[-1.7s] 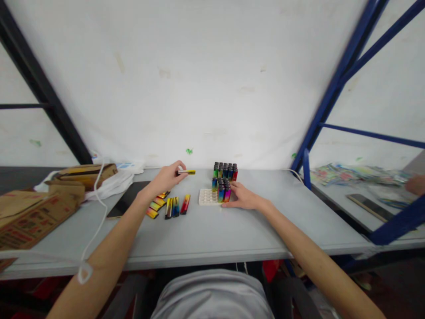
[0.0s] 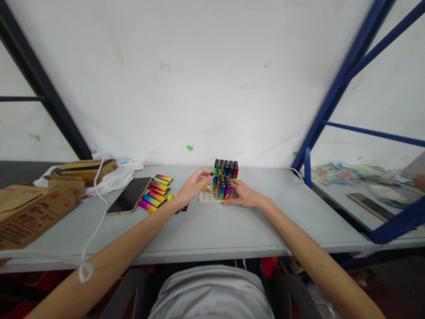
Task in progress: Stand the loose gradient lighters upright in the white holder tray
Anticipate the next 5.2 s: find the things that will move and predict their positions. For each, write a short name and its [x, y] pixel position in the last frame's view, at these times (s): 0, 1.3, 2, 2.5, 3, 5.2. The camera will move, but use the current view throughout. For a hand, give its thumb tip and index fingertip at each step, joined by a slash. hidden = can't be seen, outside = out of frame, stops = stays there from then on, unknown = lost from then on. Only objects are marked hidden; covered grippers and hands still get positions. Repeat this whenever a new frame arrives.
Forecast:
left hand: [213, 177]/[211, 177] [197, 174]/[194, 176] [183, 185]/[176, 179] [165, 173]/[163, 170] unknown

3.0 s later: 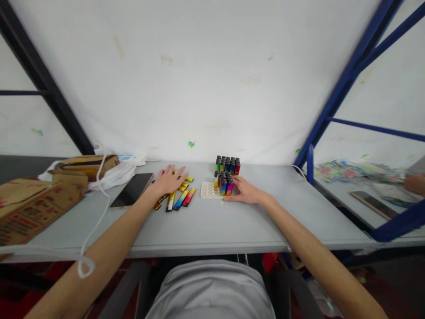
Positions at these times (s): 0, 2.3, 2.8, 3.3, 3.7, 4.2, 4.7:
red and gold lighter: hidden hidden [195, 174] [200, 180] [213, 179] [215, 179] [216, 183]

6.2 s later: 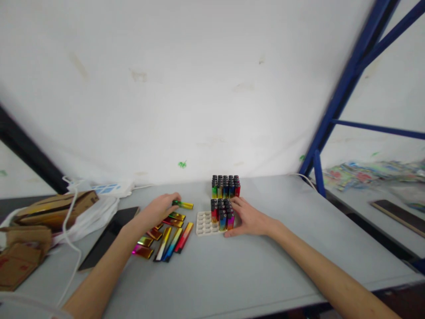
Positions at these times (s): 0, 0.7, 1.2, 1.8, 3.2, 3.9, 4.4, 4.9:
green and gold lighter: [183, 205] [178, 192] [193, 209] [209, 207] [216, 216] stops
magenta and gold lighter: [141, 251] [141, 251] [141, 251] [141, 251] [141, 251] [141, 251] [135, 255] [155, 234]
left hand: [179, 205]/[180, 205] [180, 181]/[186, 189] [196, 202]/[192, 217] [215, 210]/[214, 207] [159, 217]/[155, 212] unknown

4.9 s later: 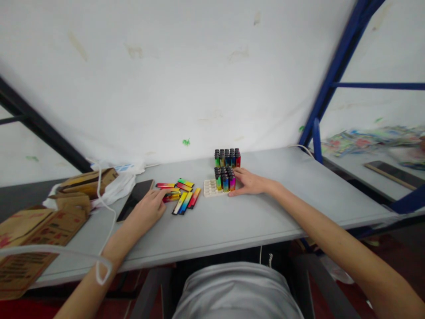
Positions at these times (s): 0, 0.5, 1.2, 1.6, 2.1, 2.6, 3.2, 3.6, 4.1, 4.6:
magenta and gold lighter: [169, 198] [167, 196] [184, 163] [197, 176] [200, 181] [209, 179] [219, 184] stops
left hand: [164, 203]/[171, 193] [163, 201]/[166, 195] [189, 152]/[189, 160] [198, 166]/[200, 182] [204, 174]/[202, 185] [212, 175]/[214, 177] [221, 186]/[222, 179] [219, 187]/[225, 177] [218, 188]/[222, 176] [161, 180]/[163, 178]

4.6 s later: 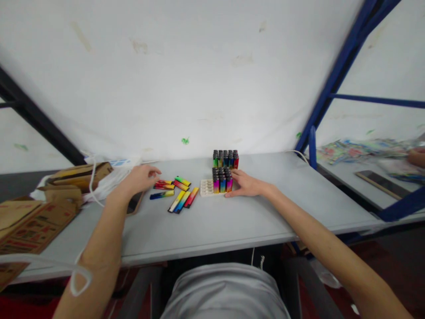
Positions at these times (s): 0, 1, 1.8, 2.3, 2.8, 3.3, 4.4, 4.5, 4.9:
red and gold lighter: [163, 182] [176, 161] [188, 176] [193, 177] [207, 176] stops
left hand: [159, 177]/[160, 175] [182, 160]/[179, 158] [191, 170]/[192, 179] [196, 169]/[199, 175] [210, 176]/[209, 173] [213, 176]/[212, 173] [172, 185]/[169, 184] [169, 189]/[167, 187] [166, 196]/[162, 192]

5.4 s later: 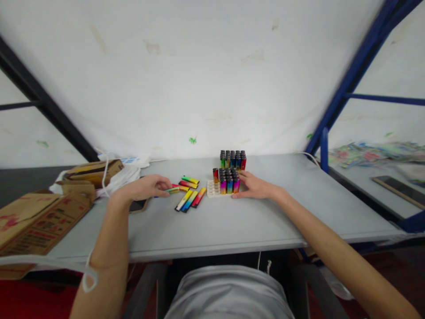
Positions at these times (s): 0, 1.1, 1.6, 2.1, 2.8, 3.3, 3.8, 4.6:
blue and gold lighter: [171, 190] [199, 167] [197, 174] [196, 173] [205, 179] [213, 180] [215, 177] [216, 177]
left hand: [172, 194]/[172, 191] [208, 170]/[204, 174] [207, 171]/[197, 182] [204, 172]/[197, 181] [213, 172]/[210, 179] [217, 180]/[218, 179] [217, 178]/[219, 174] [180, 179]/[186, 172]

